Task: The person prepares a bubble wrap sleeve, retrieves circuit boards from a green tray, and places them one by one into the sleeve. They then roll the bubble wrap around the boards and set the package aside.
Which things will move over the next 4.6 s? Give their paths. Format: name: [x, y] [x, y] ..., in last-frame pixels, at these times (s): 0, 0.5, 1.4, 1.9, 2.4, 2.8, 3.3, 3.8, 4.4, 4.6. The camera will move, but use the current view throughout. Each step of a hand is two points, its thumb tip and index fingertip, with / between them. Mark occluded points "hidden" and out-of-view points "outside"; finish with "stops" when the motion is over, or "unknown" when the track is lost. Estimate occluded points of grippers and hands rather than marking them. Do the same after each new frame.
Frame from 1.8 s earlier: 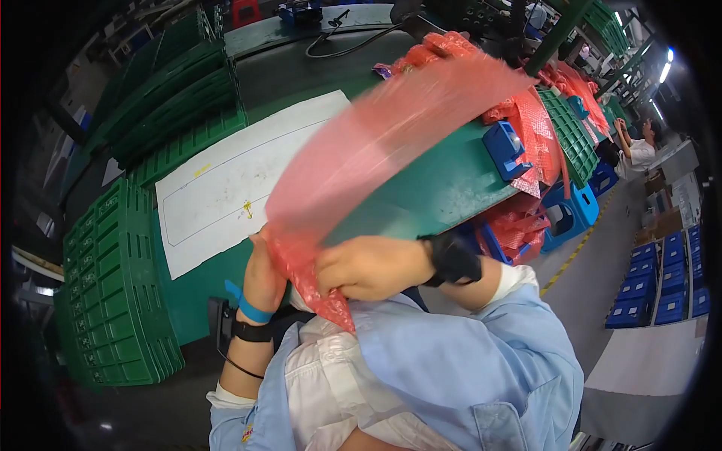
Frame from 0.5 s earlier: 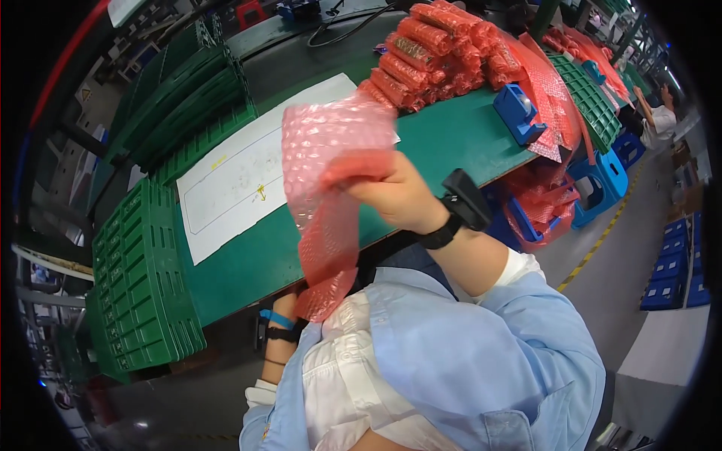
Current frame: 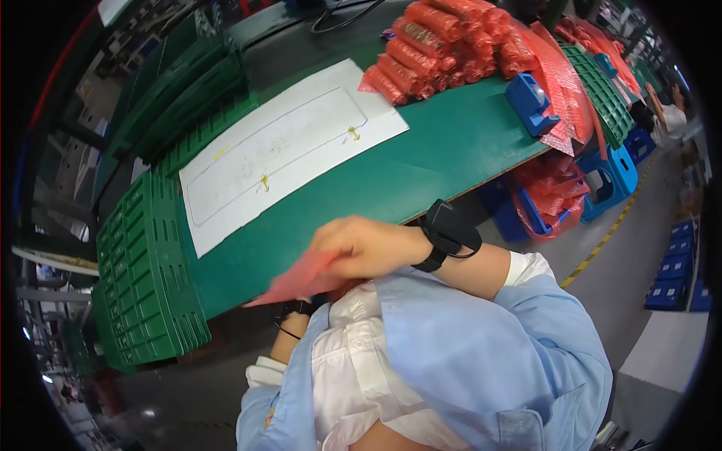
pink bubble wrap strip: [302, 278] [325, 202] [261, 177] [347, 137] [313, 152] [327, 180] [334, 185] [352, 198] [322, 197] [315, 194]
left hand: [329, 269]/[328, 256] [314, 270]/[313, 248] [321, 233]/[295, 210] [377, 268]/[366, 223] [292, 224]/[264, 211] [353, 241]/[328, 216] [341, 252]/[325, 239] [376, 280]/[374, 263] [327, 292]/[326, 278] [329, 248]/[322, 224]
right hand: [335, 248]/[315, 246] [317, 174]/[313, 160] [283, 206]/[279, 177] [351, 68]/[315, 67] [351, 74]/[333, 77] [322, 73]/[303, 76] [335, 54]/[322, 60] [305, 61]/[288, 67] [315, 153]/[316, 136] [318, 165]/[323, 137]

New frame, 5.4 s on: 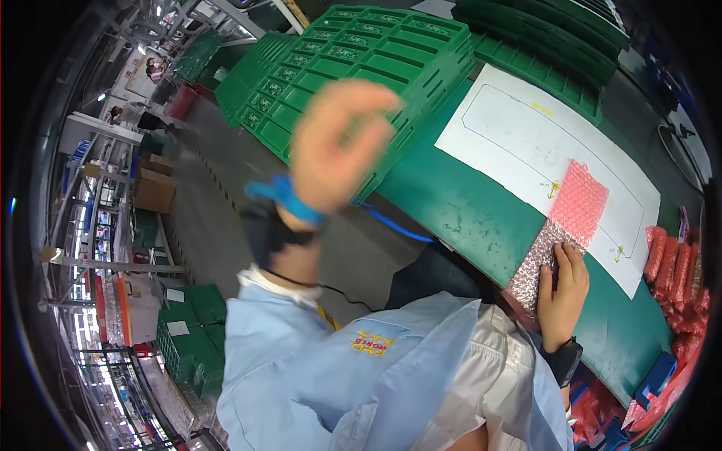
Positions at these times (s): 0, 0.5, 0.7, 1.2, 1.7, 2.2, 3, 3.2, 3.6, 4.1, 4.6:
left hand: [386, 128]/[393, 105] [335, 56]/[338, 48] [333, 56]/[340, 46] [344, 38]/[350, 31] [343, 39]/[356, 26] [353, 34]/[366, 20] [365, 24]/[378, 9] [366, 26]/[379, 14] [357, 26]/[365, 14] [362, 33]/[372, 21] [367, 22]/[369, 8]

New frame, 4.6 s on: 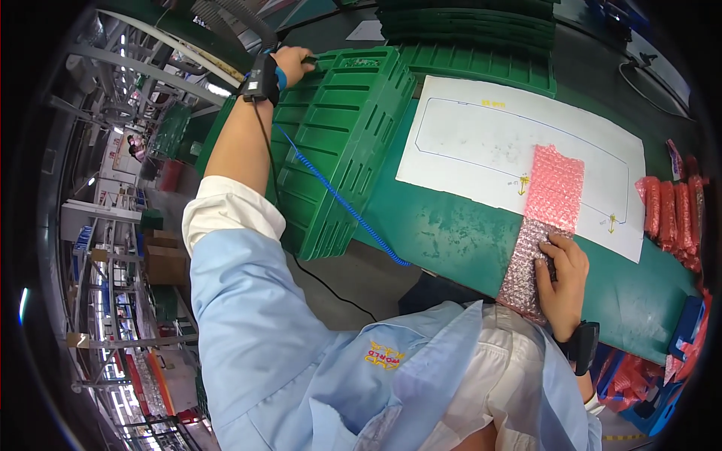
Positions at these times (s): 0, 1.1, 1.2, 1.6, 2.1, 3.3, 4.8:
pink bubble wrap strip: [544, 223] [545, 227] [547, 228] [541, 229] [542, 232] [555, 244] [564, 240]
green circuit board: hidden hidden hidden [487, 153] [541, 177] stops
green circuit board: hidden [357, 36] [370, 27] [459, 151] hidden [416, 129] [573, 210]
left hand: [311, 69]/[309, 54] [361, 47]/[359, 31] [385, 40]/[379, 27] [481, 131]/[472, 117] [489, 192]/[504, 170] [423, 147]/[419, 142] unknown
right hand: [544, 264]/[548, 248] [543, 262]/[547, 250] [545, 263]/[548, 250] [541, 260]/[544, 246] [540, 260]/[544, 247] [545, 277]/[553, 261] [538, 275]/[547, 264]

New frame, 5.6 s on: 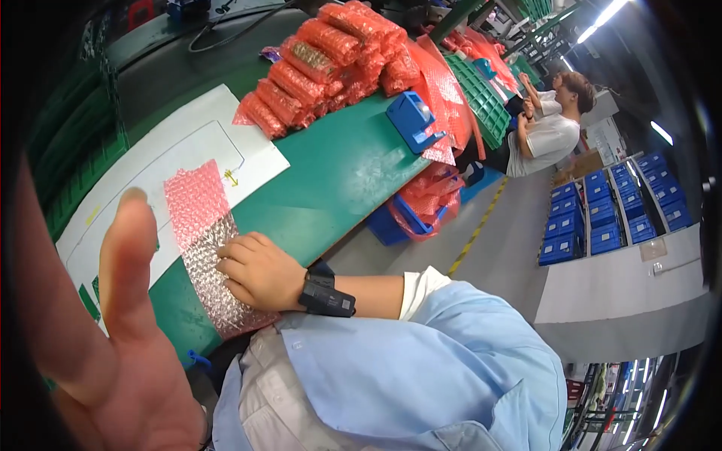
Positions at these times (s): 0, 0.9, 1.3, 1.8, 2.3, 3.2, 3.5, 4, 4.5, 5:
pink bubble wrap strip: [211, 248] [213, 225] [210, 237] [201, 246] [205, 233] stops

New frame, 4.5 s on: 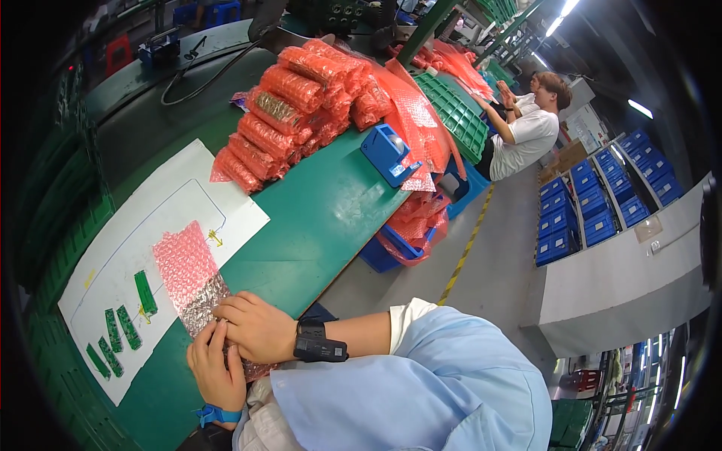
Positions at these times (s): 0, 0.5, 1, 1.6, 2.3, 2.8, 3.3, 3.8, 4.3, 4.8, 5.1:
pink bubble wrap strip: [199, 293] [200, 294] [193, 306] [220, 326] [231, 330] [220, 336] [227, 333] [227, 329] [232, 340] [235, 340] [227, 350]
green circuit board: [146, 293] [146, 293] [146, 293] [146, 293] [144, 279] [189, 325] [204, 324] [205, 322] hidden hidden hidden
left hand: [232, 348]/[221, 324] [227, 348]/[218, 323] [217, 347]/[205, 322] [222, 340]/[205, 319] [230, 341]/[208, 323] [229, 344]/[186, 331] [232, 345]/[208, 327] [229, 346]/[212, 328] [229, 347]/[212, 329] [229, 346]/[213, 333] [214, 351]/[191, 337]
right hand: [233, 340]/[222, 325] [232, 340]/[218, 324] [231, 350]/[222, 336] [273, 381]/[252, 365] [158, 298]/[153, 283] [218, 309]/[207, 307] [225, 313]/[209, 309] [190, 278]/[178, 263] [227, 329]/[219, 318] [222, 316]/[208, 310] [231, 331]/[220, 327]

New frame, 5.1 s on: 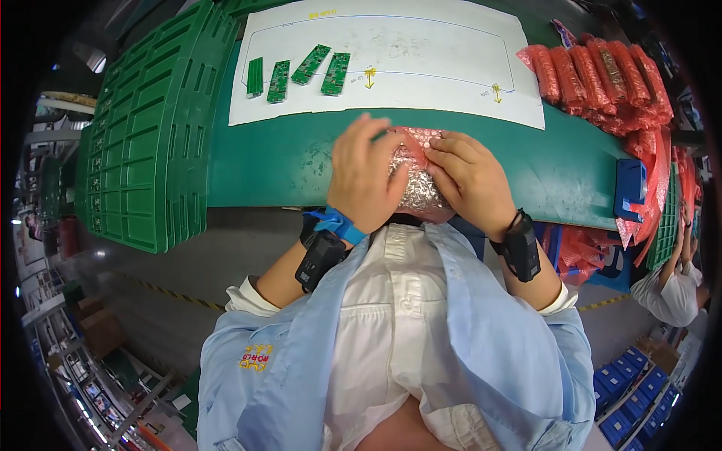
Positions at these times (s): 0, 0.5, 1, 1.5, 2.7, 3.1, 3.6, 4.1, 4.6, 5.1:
pink bubble wrap strip: [419, 175] [435, 171] [437, 168] [436, 160] [441, 174] [440, 176] [440, 176] [435, 178] stops
green circuit board: [335, 73] [335, 73] [335, 73] [335, 73] [420, 137] [421, 136] [420, 137] [411, 141] hidden hidden
left hand: [407, 163]/[403, 132] [429, 194]/[431, 157] [444, 211]/[434, 159] [447, 216]/[434, 157] [438, 217]/[435, 162] [435, 217]/[435, 161] [431, 216]/[434, 159] [429, 215]/[433, 163] [431, 214]/[426, 169] [425, 216]/[426, 169]
right hand: [436, 166]/[433, 153] [466, 155]/[464, 140] [460, 152]/[456, 142] [363, 77]/[360, 59] [443, 152]/[435, 126] [446, 148]/[442, 127] [447, 148]/[442, 125] [436, 145]/[438, 133] [434, 163]/[432, 155] [446, 151]/[440, 132]

